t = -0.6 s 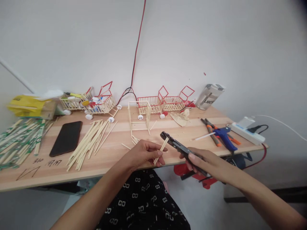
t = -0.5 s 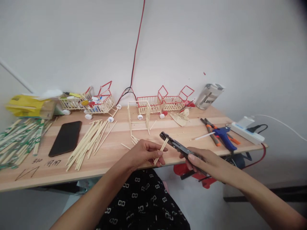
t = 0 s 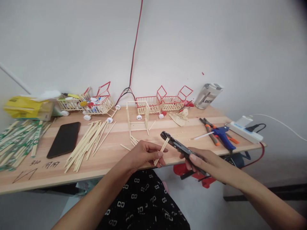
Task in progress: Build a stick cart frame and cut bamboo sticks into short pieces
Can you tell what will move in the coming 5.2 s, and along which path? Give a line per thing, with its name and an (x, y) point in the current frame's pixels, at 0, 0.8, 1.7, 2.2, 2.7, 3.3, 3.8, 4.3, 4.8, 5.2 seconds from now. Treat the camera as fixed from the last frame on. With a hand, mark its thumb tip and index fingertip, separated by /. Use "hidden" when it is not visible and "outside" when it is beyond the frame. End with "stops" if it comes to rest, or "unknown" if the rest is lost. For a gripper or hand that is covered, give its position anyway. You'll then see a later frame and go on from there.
black cutting pliers: (184, 151) (183, 150) (184, 150) (186, 149) (181, 146) (185, 132) (183, 129) (183, 127) (182, 121) (181, 121)
pair of short bamboo sticks: (162, 151) (162, 152) (163, 153) (164, 153) (161, 148) (145, 135) hidden hidden hidden hidden
small pile of short bamboo pieces: (132, 142) (132, 142) (132, 142) (132, 142) (132, 142) (132, 142) (137, 149) (133, 151) (118, 145) (120, 142)
left hand: (166, 155)/(169, 152) (167, 154)/(170, 153) (167, 156)/(168, 162) (170, 156)/(172, 156) (169, 150)/(165, 154) (141, 137)/(144, 138) (135, 146)/(140, 141) (128, 151)/(131, 151) (113, 145)/(117, 145) (116, 143)/(123, 141)
right hand: (188, 155)/(183, 163) (185, 157)/(187, 162) (186, 159)/(196, 160) (186, 155)/(195, 163) (180, 149)/(191, 159) (185, 136)/(193, 146) (183, 133)/(190, 140) (181, 132)/(190, 131) (178, 124)/(186, 121) (177, 125)/(182, 117)

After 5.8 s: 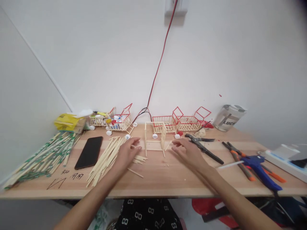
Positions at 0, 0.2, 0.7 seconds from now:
left hand: (139, 147)/(140, 140) (141, 150)/(142, 144) (141, 160)/(142, 162)
right hand: (174, 147)/(174, 143) (164, 144)/(165, 143) (166, 137)/(168, 142)

